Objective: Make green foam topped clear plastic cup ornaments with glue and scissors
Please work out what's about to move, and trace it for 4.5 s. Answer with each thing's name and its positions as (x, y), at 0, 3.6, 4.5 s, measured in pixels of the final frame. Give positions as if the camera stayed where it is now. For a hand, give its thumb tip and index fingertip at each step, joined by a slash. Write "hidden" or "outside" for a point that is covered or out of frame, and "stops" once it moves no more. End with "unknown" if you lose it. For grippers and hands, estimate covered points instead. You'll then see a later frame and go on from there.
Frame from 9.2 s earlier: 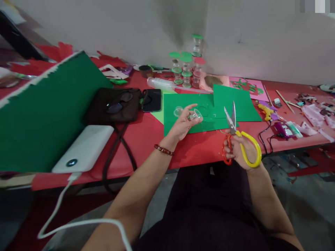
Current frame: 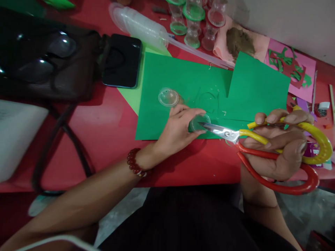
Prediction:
scissors with red and yellow handles: (249, 139) (247, 124) (224, 142)
small clear plastic cup: (199, 124) (199, 108) (195, 87)
left hand: (204, 129)/(205, 114) (200, 117)/(198, 98) (180, 72)/(196, 75)
right hand: (294, 143)/(258, 146) (262, 148)/(233, 115) (229, 159)/(231, 151)

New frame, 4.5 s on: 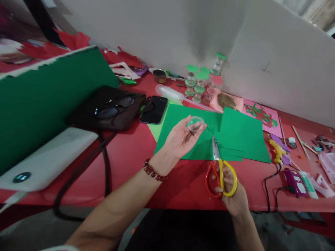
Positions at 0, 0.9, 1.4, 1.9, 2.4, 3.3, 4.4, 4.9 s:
scissors with red and yellow handles: (218, 165) (221, 142) (213, 153) (208, 151) (208, 151) (208, 151) stops
small clear plastic cup: (195, 125) (187, 126) (187, 124) (190, 126) (191, 127) (192, 129) stops
left hand: (190, 117)/(199, 119) (179, 113)/(189, 120) (178, 114)/(191, 120) (181, 115)/(194, 125) (184, 116)/(196, 125) (194, 119)/(196, 128) (194, 121)/(196, 130) (192, 122)/(196, 131)
right hand: (222, 178)/(224, 173) (241, 163)/(213, 139) (224, 168)/(203, 153) (219, 159)/(197, 150) (217, 159)/(196, 150) (219, 151)/(199, 154) (227, 148)/(201, 155) (225, 148)/(201, 156)

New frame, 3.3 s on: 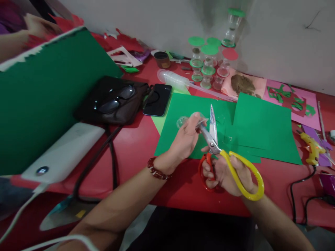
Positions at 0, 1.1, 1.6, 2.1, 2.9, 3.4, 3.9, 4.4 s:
right hand: (230, 155)/(206, 154) (243, 150)/(209, 154) (239, 149)/(209, 155) (239, 150)/(208, 155) (240, 148)/(208, 155) (240, 146)/(209, 154) (238, 146)/(208, 153) (238, 137)/(212, 151)

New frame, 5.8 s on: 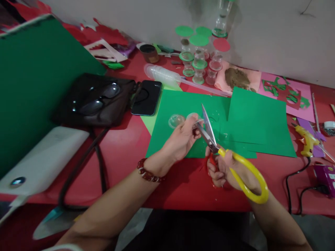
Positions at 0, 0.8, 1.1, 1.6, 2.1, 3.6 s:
scissors with red and yellow handles: (217, 151) (215, 153) (222, 145) (220, 150) (220, 145) (215, 152)
left hand: (198, 112)/(198, 123) (197, 112)/(197, 124) (195, 106)/(197, 121) (198, 113)/(202, 127) (198, 105)/(205, 116) (194, 104)/(202, 118)
right hand: (226, 149)/(208, 155) (213, 158)/(207, 158) (239, 129)/(214, 152) (231, 151)/(211, 157) (240, 136)/(211, 151) (232, 161)/(204, 154)

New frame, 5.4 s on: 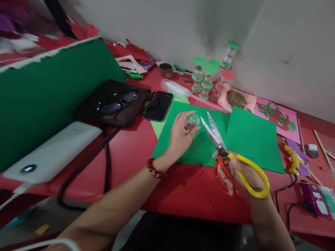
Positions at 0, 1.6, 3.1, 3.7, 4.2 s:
scissors with red and yellow handles: (225, 155) (220, 157) (218, 160) (214, 159) (213, 162)
small clear plastic cup: (193, 122) (189, 123) (185, 122) (186, 122) (188, 121)
left hand: (200, 128)/(195, 114) (197, 127)/(190, 118) (195, 122)/(184, 116) (192, 120)/(185, 116) (196, 124)/(188, 115)
right hand: (231, 157)/(212, 157) (224, 157)/(207, 160) (223, 155)/(205, 167) (219, 150)/(199, 164) (215, 155)/(200, 164)

